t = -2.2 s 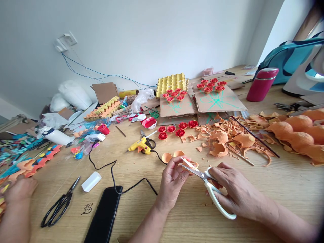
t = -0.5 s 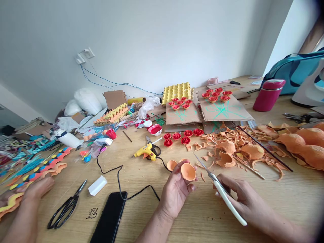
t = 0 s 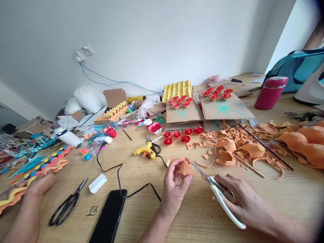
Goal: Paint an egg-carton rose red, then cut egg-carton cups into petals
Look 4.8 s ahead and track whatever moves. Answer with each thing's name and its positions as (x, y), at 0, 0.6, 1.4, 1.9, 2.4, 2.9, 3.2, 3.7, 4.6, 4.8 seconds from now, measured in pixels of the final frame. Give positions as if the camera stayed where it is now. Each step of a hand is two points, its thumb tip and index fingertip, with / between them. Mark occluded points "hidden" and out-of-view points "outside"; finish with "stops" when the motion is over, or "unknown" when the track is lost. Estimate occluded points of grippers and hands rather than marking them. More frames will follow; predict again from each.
white-handled scissors: (215, 187) (212, 189) (215, 188) (216, 183) (215, 182) (214, 183) (214, 183) (213, 184) (221, 174) (228, 163)
orange egg-carton cup: (186, 169) (192, 174) (192, 174) (190, 171) (191, 174) (192, 175) (192, 176) (190, 174) (203, 181) (202, 181)
left hand: (191, 174)/(184, 161) (198, 180)/(189, 168) (197, 180)/(188, 167) (186, 170)/(188, 163) (189, 172)/(187, 169) (195, 179)/(188, 173) (195, 180)/(188, 173) (195, 177)/(188, 171) (209, 188)/(204, 181) (206, 183)/(202, 179)
right hand: (212, 193)/(218, 197) (211, 198)/(214, 198) (212, 191)/(220, 198) (213, 188)/(220, 194) (216, 190)/(222, 192) (215, 190)/(219, 187) (215, 191)/(222, 193) (215, 191)/(220, 190) (211, 185)/(212, 181) (215, 178)/(214, 171)

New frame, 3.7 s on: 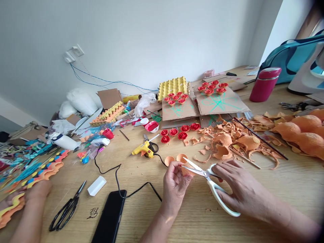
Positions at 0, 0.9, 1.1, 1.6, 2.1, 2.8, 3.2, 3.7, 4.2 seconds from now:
white-handled scissors: (211, 178) (217, 168) (224, 157) (214, 175) stops
orange egg-carton cup: (187, 171) (200, 177) (199, 177) (190, 168) (189, 169) (190, 170) (189, 169) (191, 172) (192, 172)
left hand: (192, 174)/(185, 168) (206, 183)/(201, 176) (202, 179)/(200, 174) (190, 170)/(189, 166) (191, 170)/(189, 169) (192, 172)/(188, 168) (192, 170)/(189, 168) (197, 173)/(191, 171) (196, 174)/(191, 170)
right hand: (213, 185)/(218, 184) (208, 180)/(209, 176) (212, 173)/(211, 166) (216, 181)/(222, 183) (215, 182)/(218, 180) (214, 181)/(224, 186) (213, 184)/(218, 180) (214, 183)/(216, 178) (214, 182)/(223, 185)

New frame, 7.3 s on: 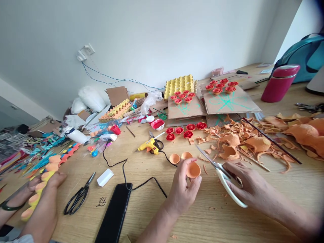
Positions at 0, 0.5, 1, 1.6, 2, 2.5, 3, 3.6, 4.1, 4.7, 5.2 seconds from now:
white-handled scissors: (221, 173) (222, 176) (221, 177) (219, 179) (217, 178) (216, 178) (217, 179) (221, 174) (221, 174) (219, 176) (219, 176)
orange egg-carton cup: (193, 170) (190, 167) (195, 171) (189, 164) (192, 168) (194, 170) (193, 169) (189, 167) (163, 153) (161, 161) (168, 158)
left hand: (199, 177)/(197, 161) (198, 174)/(191, 158) (202, 177)/(198, 162) (195, 170)/(191, 158) (203, 174)/(197, 163) (203, 177)/(200, 169) (201, 177)/(197, 164) (197, 175)/(192, 155) (167, 156)/(161, 146) (164, 166)/(162, 156) (167, 159)/(167, 160)

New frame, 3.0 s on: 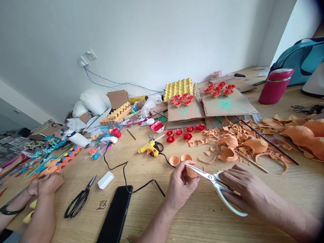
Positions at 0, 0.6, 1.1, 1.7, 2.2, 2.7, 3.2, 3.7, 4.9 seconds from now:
white-handled scissors: (217, 182) (220, 176) (220, 176) (218, 179) (218, 179) (214, 182) (214, 184) (215, 186) (216, 183)
orange egg-carton cup: (192, 171) (189, 169) (163, 156) (162, 164) (168, 161) (191, 180) (195, 183) (193, 183) (191, 182)
left hand: (201, 180)/(196, 167) (196, 178)/(191, 158) (167, 159)/(162, 149) (164, 169)/(162, 159) (167, 162)/(167, 163) (192, 177)/(192, 175) (196, 183)/(198, 178) (194, 183)/(195, 180) (194, 183)/(192, 181)
right hand: (219, 189)/(226, 193) (220, 181)/(223, 185) (219, 182)/(223, 186) (220, 185)/(225, 189) (220, 184)/(226, 190) (217, 191)/(219, 187) (217, 193)/(218, 188) (219, 193)/(223, 194) (218, 189)/(225, 192)

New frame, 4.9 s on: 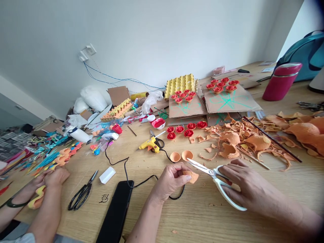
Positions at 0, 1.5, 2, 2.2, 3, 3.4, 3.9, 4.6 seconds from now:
white-handled scissors: (216, 178) (212, 182) (204, 185) (203, 185) (206, 181) (206, 178) (207, 175) (209, 176)
orange egg-carton cup: (192, 177) (168, 152) (163, 150) (162, 149) (166, 149) (165, 148) (167, 149) (164, 148)
left hand: (194, 178)/(193, 176) (171, 156)/(170, 158) (166, 154)/(164, 155) (165, 153)/(162, 153) (169, 153)/(166, 155) (168, 152)/(165, 154) (171, 153)/(168, 154) (168, 152)/(165, 154)
right hand: (218, 184)/(225, 186) (213, 187)/(222, 191) (208, 200)/(220, 196) (208, 201)/(218, 197) (209, 190)/(219, 190) (208, 189)/(219, 187) (210, 183)/(218, 185) (210, 182)/(218, 185)

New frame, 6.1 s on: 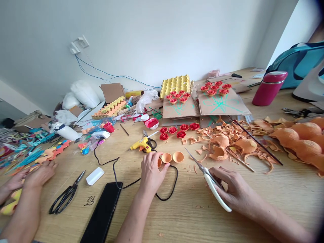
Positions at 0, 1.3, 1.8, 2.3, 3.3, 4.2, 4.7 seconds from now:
left hand: (165, 162)/(164, 155) (171, 164)/(176, 162) (172, 165)/(176, 162) (170, 163)/(174, 162) (170, 163)/(175, 164) (169, 161)/(175, 165) (166, 160)/(172, 160)
right hand: (206, 181)/(216, 189) (206, 181)/(213, 186) (206, 182)/(214, 187) (207, 182)/(213, 186) (209, 187)/(210, 184) (210, 186)/(208, 182) unknown

